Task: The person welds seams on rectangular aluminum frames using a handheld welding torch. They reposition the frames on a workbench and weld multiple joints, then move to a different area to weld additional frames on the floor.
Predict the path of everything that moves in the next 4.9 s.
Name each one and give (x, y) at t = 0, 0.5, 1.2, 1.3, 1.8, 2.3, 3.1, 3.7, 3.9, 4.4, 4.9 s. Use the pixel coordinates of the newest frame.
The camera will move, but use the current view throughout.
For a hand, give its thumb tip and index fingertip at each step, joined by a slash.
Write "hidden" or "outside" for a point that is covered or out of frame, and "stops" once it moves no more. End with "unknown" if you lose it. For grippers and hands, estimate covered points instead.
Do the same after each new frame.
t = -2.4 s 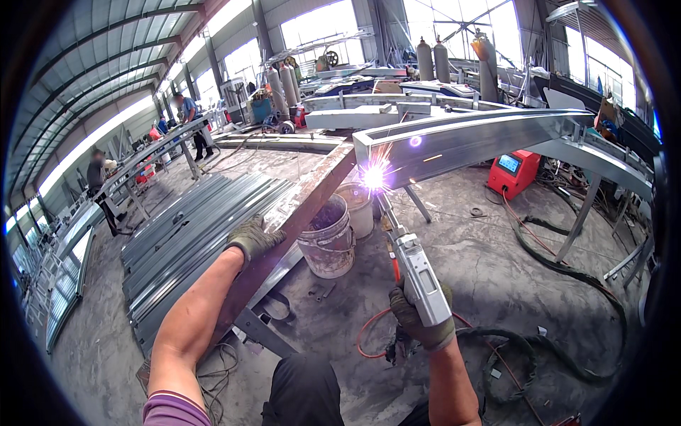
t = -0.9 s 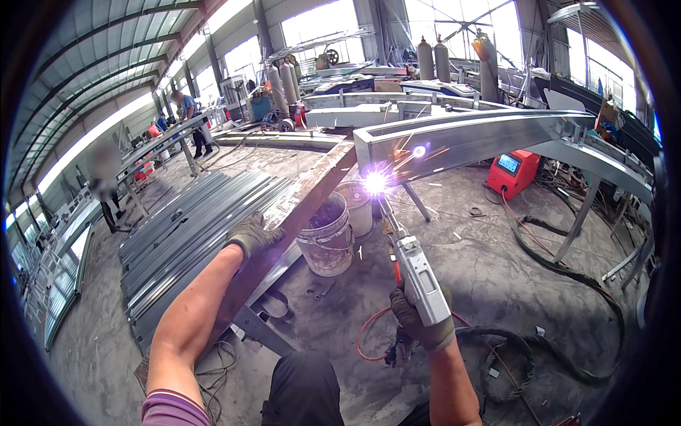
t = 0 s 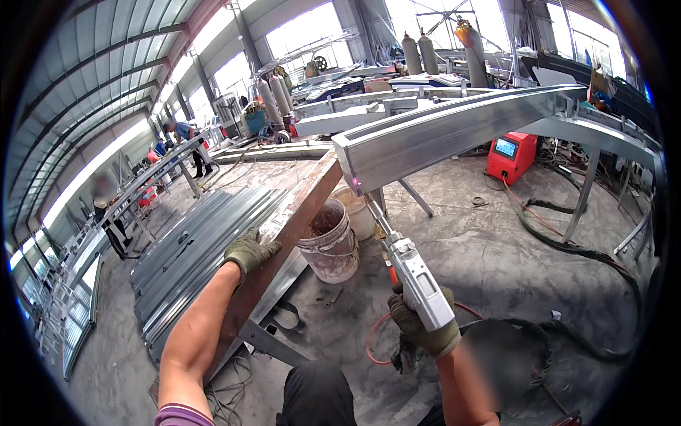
silver handheld welding torch: (416, 277) (413, 275) (411, 273) (410, 273) (412, 275) (411, 276) (398, 284) (412, 279) stops
right hand: (392, 304)/(395, 293) (390, 299)/(393, 289) (387, 300)/(391, 288) (387, 301)/(392, 289) (389, 300)/(393, 290) (389, 301)/(393, 294) (382, 313)/(385, 304) (390, 303)/(393, 294) (390, 301)/(392, 293) (389, 305)/(394, 297) (390, 302)/(394, 300)

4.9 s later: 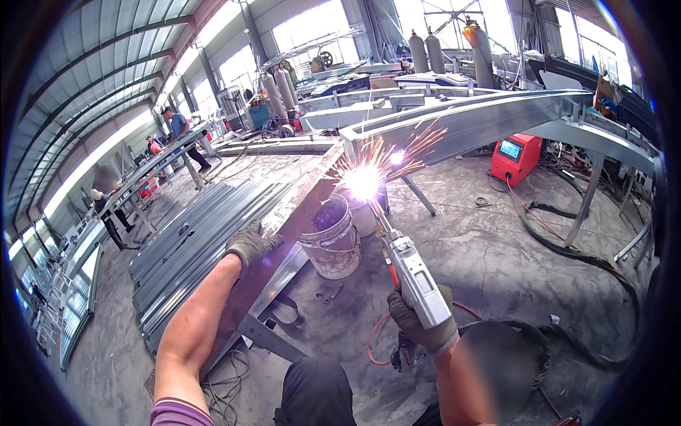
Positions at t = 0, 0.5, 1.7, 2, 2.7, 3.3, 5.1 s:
right hand: (393, 299)/(397, 297) (393, 305)/(397, 300) (397, 302)/(402, 290) (394, 297)/(398, 282) (388, 290)/(393, 275) (385, 289)/(392, 287) (396, 295)/(400, 284)

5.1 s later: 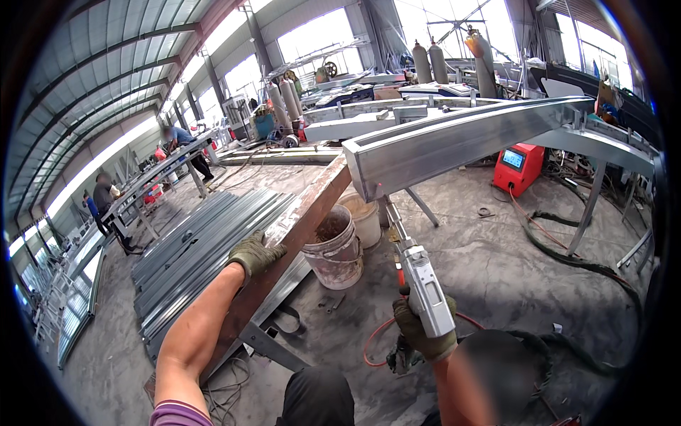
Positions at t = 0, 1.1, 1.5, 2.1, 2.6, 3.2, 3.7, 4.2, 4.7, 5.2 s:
silver handheld welding torch: (422, 283) (412, 288) (409, 291) (446, 329) hidden hidden hidden hidden hidden (649, 185)
long rectangular aluminum frame: (480, 133) (480, 133) (480, 133) (480, 133) (480, 133) (480, 133) (546, 91) (558, 109) (561, 124) (553, 128)
left hand: (286, 250)/(260, 234) (286, 251)/(259, 233) (285, 252)/(259, 234) (269, 266)/(253, 248) (289, 313)/(277, 309) (305, 384)/(292, 377) (527, 168)/(513, 159) (553, 144)/(531, 127) (563, 149)/(538, 135) (553, 144)/(537, 148)
right hand: (397, 305)/(401, 294) (391, 315)/(397, 309) (388, 318)/(394, 313) (424, 346)/(431, 333) unknown

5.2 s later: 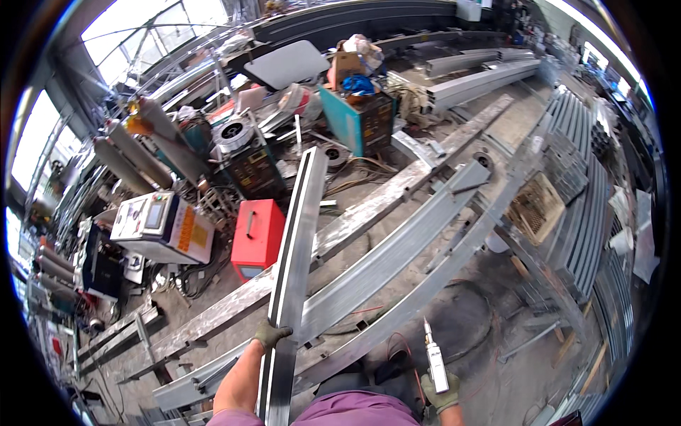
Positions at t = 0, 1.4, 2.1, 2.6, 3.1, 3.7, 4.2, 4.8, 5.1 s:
silver handheld welding torch: (435, 361) (426, 359) (438, 322) (360, 283) (449, 279) (485, 273) (479, 299) (466, 299) (466, 299)
long rectangular aluminum frame: (283, 314) (280, 287) (312, 303) (342, 329) (394, 356) (396, 384) (382, 361) (392, 322) (394, 318)
left hand: (293, 331)/(276, 323) (303, 323)/(277, 296) (313, 356)/(303, 326) (328, 371)/(316, 332) (346, 405)/(336, 369) (380, 401)/(373, 372) (345, 378)/(344, 356) (317, 328)/(341, 296) (317, 321)/(344, 292)
right hand: (426, 377)/(431, 373) (416, 374)/(423, 368) (429, 344)/(435, 330) (386, 273)/(372, 282) (442, 309)/(438, 303) (475, 298)/(474, 294) (464, 316)/(462, 319) (449, 311)/(455, 299) (451, 305)/(457, 297)

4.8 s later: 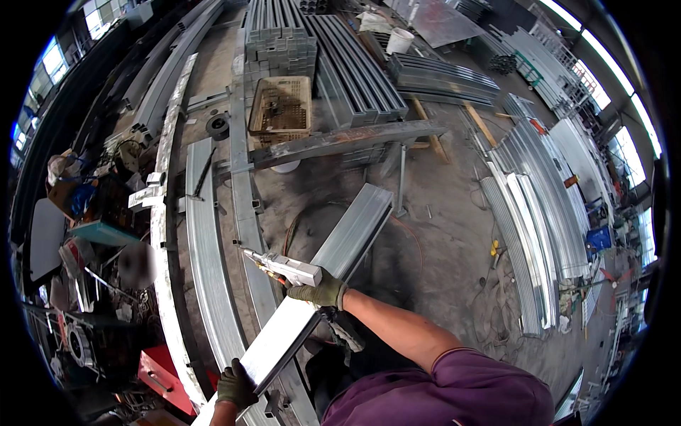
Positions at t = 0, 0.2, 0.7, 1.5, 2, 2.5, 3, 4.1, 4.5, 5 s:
silver handheld welding torch: (289, 268) (291, 264) (296, 275) (381, 248) (418, 263) (393, 239) (390, 232) stops
long rectangular aluminum frame: (264, 357) (263, 349) (242, 355) (224, 354) (284, 316) (277, 286) (282, 285) (276, 287) stops
left hand: (256, 397)/(233, 363) (251, 392)/(234, 356) (225, 366)/(225, 361) (218, 363)/(197, 350) (316, 248)/(312, 223) (336, 244)/(323, 216) (347, 245)/(333, 217) stops
right hand: (287, 295)/(283, 277) (285, 286)/(284, 272) (291, 297)/(291, 286) (371, 266)/(372, 258) (403, 273)/(406, 267) (378, 254)/(380, 247) (376, 250)/(379, 245) stops

